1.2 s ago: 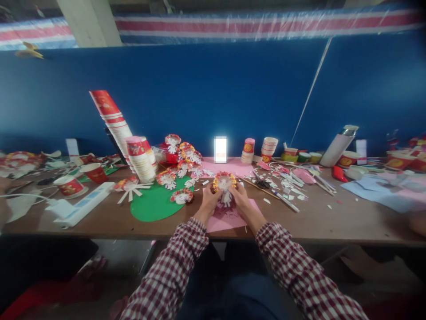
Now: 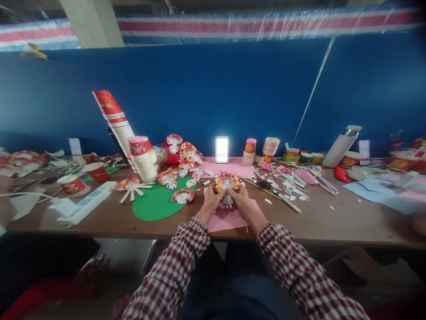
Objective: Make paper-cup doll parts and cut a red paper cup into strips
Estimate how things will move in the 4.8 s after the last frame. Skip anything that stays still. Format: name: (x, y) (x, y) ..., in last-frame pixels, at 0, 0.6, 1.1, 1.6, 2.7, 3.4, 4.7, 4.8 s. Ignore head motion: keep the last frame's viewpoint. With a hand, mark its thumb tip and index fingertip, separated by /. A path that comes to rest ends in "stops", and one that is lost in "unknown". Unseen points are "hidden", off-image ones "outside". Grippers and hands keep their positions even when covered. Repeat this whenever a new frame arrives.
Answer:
paper doll with yellow-red hair: (227, 187) (227, 186) (227, 186) (227, 186) (227, 186) (226, 186) (222, 146) (214, 144)
left hand: (227, 190)/(221, 183) (227, 190)/(221, 183) (227, 190)/(221, 184) (227, 190)/(221, 184) (227, 190)/(221, 183) (226, 189)/(220, 183) (235, 208)/(236, 205) (234, 208)/(235, 204)

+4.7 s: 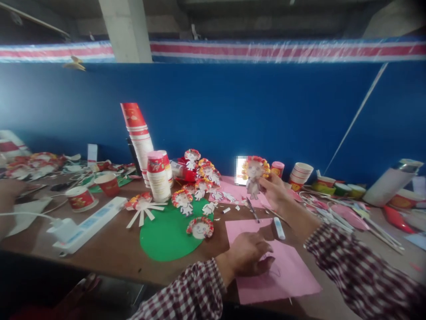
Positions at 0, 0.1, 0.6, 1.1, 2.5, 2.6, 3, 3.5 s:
paper doll with yellow-red hair: (255, 172) (243, 168) (212, 171) (204, 172) stops
left hand: (274, 261)/(274, 254) (271, 259)/(271, 252) (269, 269)/(263, 260) unknown
right hand: (255, 177)/(258, 173) (243, 172)/(246, 168) (213, 173)/(215, 172) (206, 175)/(209, 173) unknown

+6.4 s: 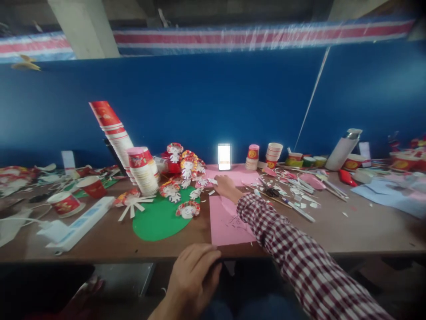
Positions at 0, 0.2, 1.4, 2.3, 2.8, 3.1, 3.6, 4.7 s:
paper doll head with red hair: (188, 210) (188, 210) (190, 210) (236, 207) (234, 211) stops
small white paper doll body: (212, 180) (209, 180) (236, 214) (249, 219) (248, 223) (248, 224) (249, 222) (247, 226)
left hand: (213, 265)/(221, 256) (194, 246)/(200, 239) (188, 203)/(184, 201) (235, 211)/(230, 209) (238, 220)/(231, 211) (238, 221)/(228, 211) (238, 217)/(232, 214) (240, 225)/(228, 217)
right hand: (215, 183)/(216, 181) (211, 182)/(214, 181) (244, 214)/(243, 215) (241, 218)/(241, 221) (242, 222)/(240, 225) (244, 224)/(240, 224) (246, 221)/(243, 220) (241, 227)/(243, 225)

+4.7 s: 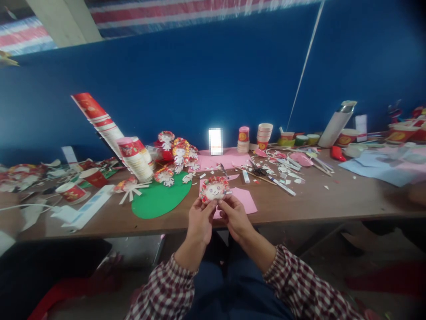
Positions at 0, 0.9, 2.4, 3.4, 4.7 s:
paper doll head with red hair: (214, 189) (215, 192) (216, 192) (215, 197) (213, 202)
small white paper doll body: (217, 199) (218, 202) (218, 201) (217, 206) (226, 195)
right hand: (218, 201)/(222, 201) (218, 201)/(220, 202) (218, 201)/(220, 204) (220, 202)/(221, 207) (221, 206)/(222, 211)

